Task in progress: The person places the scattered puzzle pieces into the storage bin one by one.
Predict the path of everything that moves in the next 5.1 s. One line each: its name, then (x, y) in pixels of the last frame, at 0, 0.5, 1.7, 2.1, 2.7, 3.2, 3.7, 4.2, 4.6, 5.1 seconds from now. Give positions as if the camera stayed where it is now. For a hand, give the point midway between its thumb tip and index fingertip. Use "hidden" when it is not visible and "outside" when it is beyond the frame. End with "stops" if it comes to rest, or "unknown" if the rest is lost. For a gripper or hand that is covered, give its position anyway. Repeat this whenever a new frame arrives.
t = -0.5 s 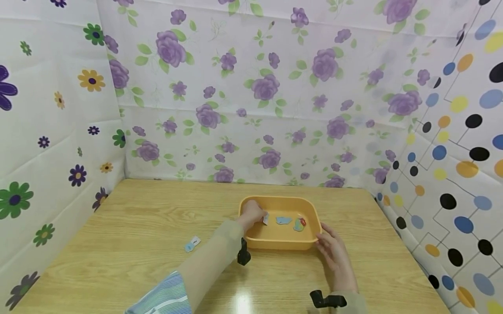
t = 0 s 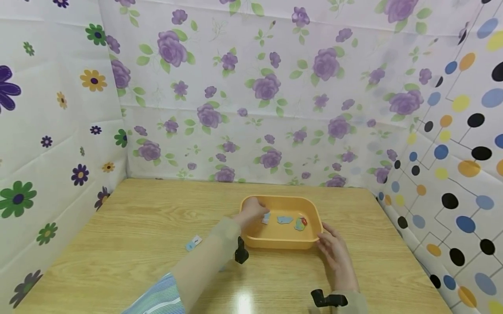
oblong blue and white puzzle piece with dark mark: (193, 242) (193, 242) (193, 242) (193, 242) (193, 242) (193, 242) (193, 242) (195, 241) (191, 233) (193, 229)
left hand: (265, 210) (259, 202) (211, 202) (198, 212) (187, 226) (191, 238) (192, 243) (193, 242) (189, 235) (192, 229)

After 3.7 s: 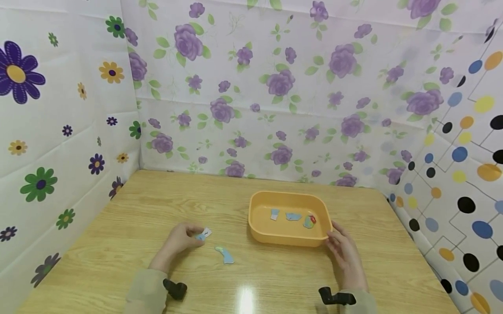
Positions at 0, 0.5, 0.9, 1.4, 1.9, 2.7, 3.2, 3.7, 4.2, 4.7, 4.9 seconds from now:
oblong blue and white puzzle piece with dark mark: (204, 235) (206, 234) (202, 226) (204, 222) (216, 215) (243, 203) (265, 204) (284, 210) (299, 219) (305, 227) (304, 228)
left hand: (202, 236) (203, 235) (200, 228) (203, 222) (214, 214) (237, 200) (257, 200) (276, 205) (293, 214) (300, 222) (300, 224)

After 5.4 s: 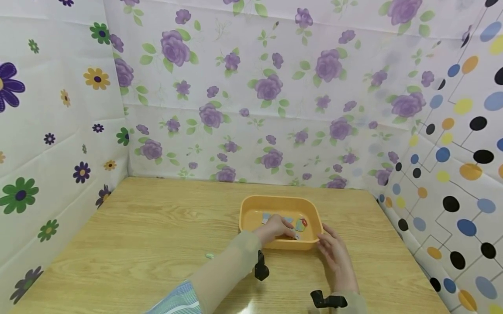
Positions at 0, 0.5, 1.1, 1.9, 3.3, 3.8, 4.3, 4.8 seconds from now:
left hand: (292, 230) (289, 230) (284, 227) (272, 203) (211, 222) (211, 234) (211, 242) (212, 249)

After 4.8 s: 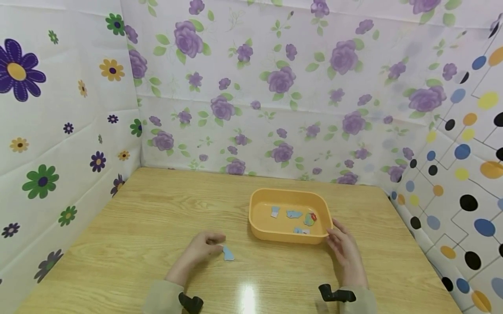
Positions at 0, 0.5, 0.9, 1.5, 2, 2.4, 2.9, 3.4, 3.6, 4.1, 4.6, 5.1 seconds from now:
curved blue puzzle piece with green tip: (227, 253) (226, 253) (228, 248) (223, 229) (222, 227) (223, 223) (233, 212) (254, 204) (263, 204) (282, 212) (286, 222) (284, 225)
left hand: (222, 240) (223, 246) (222, 246) (217, 228) (214, 222) (214, 218) (224, 207) (245, 200) (254, 200) (272, 206) (280, 214) (277, 216)

